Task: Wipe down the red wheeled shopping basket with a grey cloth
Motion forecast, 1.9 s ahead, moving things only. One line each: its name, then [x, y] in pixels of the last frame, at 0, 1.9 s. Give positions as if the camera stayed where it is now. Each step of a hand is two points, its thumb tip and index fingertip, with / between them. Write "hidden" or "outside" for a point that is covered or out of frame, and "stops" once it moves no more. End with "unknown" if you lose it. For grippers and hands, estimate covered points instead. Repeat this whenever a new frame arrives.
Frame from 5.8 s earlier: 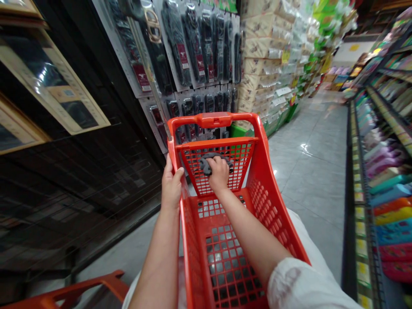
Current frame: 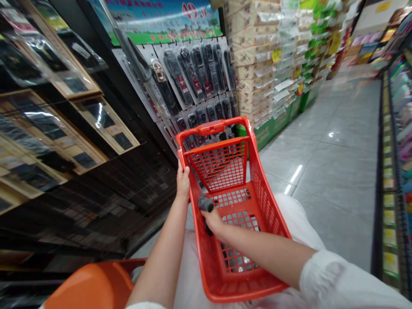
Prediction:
grey cloth: [206, 206] [203, 257]
right hand: [198, 209]/[198, 204] [215, 266]/[190, 265]

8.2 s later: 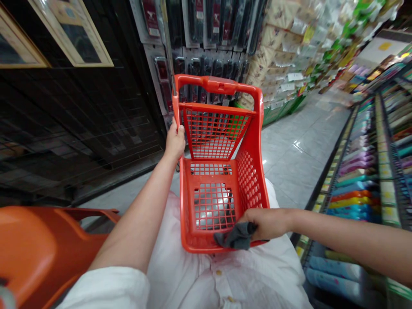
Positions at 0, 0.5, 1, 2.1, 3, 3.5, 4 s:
red wheeled shopping basket: [218, 172] [221, 173] [225, 168] [233, 149] [234, 166] [240, 165] [240, 166]
grey cloth: [236, 236] [234, 244] [219, 234] [223, 212] [263, 181] [265, 162] [269, 183]
left hand: [185, 122]/[181, 111] [191, 169]/[180, 147] [193, 160]/[191, 140] [195, 140]/[195, 140] [201, 154]/[197, 148] [209, 146]/[209, 124] [211, 145]/[214, 129]
right hand: [238, 252]/[229, 251] [242, 253]/[229, 259] [229, 238]/[223, 245] [237, 210]/[227, 220] [272, 188]/[256, 188] [267, 172]/[266, 173] [270, 197]/[268, 198]

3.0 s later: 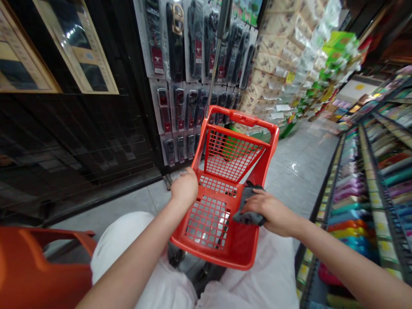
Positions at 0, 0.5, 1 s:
grey cloth: [249, 209] [254, 188] [258, 210]
left hand: [189, 177]/[187, 170] [199, 169]/[201, 148] [200, 168]/[205, 153]
right hand: [259, 217]/[242, 216] [255, 198]/[255, 199] [258, 226]/[257, 228]

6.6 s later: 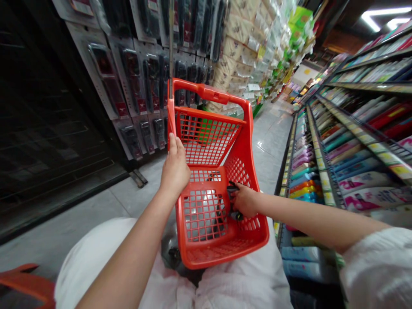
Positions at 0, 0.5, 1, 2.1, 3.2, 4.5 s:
red wheeled shopping basket: [214, 179] [213, 179] [214, 177] [206, 183] [175, 164] [186, 161]
grey cloth: [234, 201] [251, 219] [245, 216] [256, 202] [214, 147] [263, 128]
left hand: [181, 165]/[180, 134] [181, 165]/[180, 134] [182, 164]/[180, 135] [176, 155]/[171, 132] [206, 189]/[200, 192] [205, 172]/[195, 176]
right hand: [244, 215]/[242, 216] [263, 227]/[259, 233] [252, 225]/[251, 230] [262, 215]/[246, 207] [213, 153]/[210, 149] [257, 139]/[255, 124]

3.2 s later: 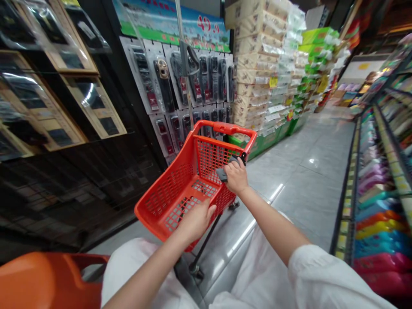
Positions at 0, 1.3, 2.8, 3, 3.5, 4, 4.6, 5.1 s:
red wheeled shopping basket: [193, 185] [201, 182] [208, 177] [206, 177] [205, 173] [209, 173] stops
grey cloth: [226, 170] [267, 150] [261, 154] [238, 170] [229, 175] [268, 151] [247, 168] [252, 160]
left hand: [214, 205]/[212, 208] [214, 191]/[209, 194] [223, 173]/[225, 182] [221, 171]/[223, 178] [219, 168]/[223, 179] [225, 173]/[224, 181] stops
right hand: [225, 175]/[223, 172] [263, 161]/[259, 148] [254, 157]/[256, 148] [234, 171]/[232, 162] [227, 177]/[221, 169] [262, 151]/[265, 144] [245, 171]/[251, 159] [249, 162]/[255, 151]

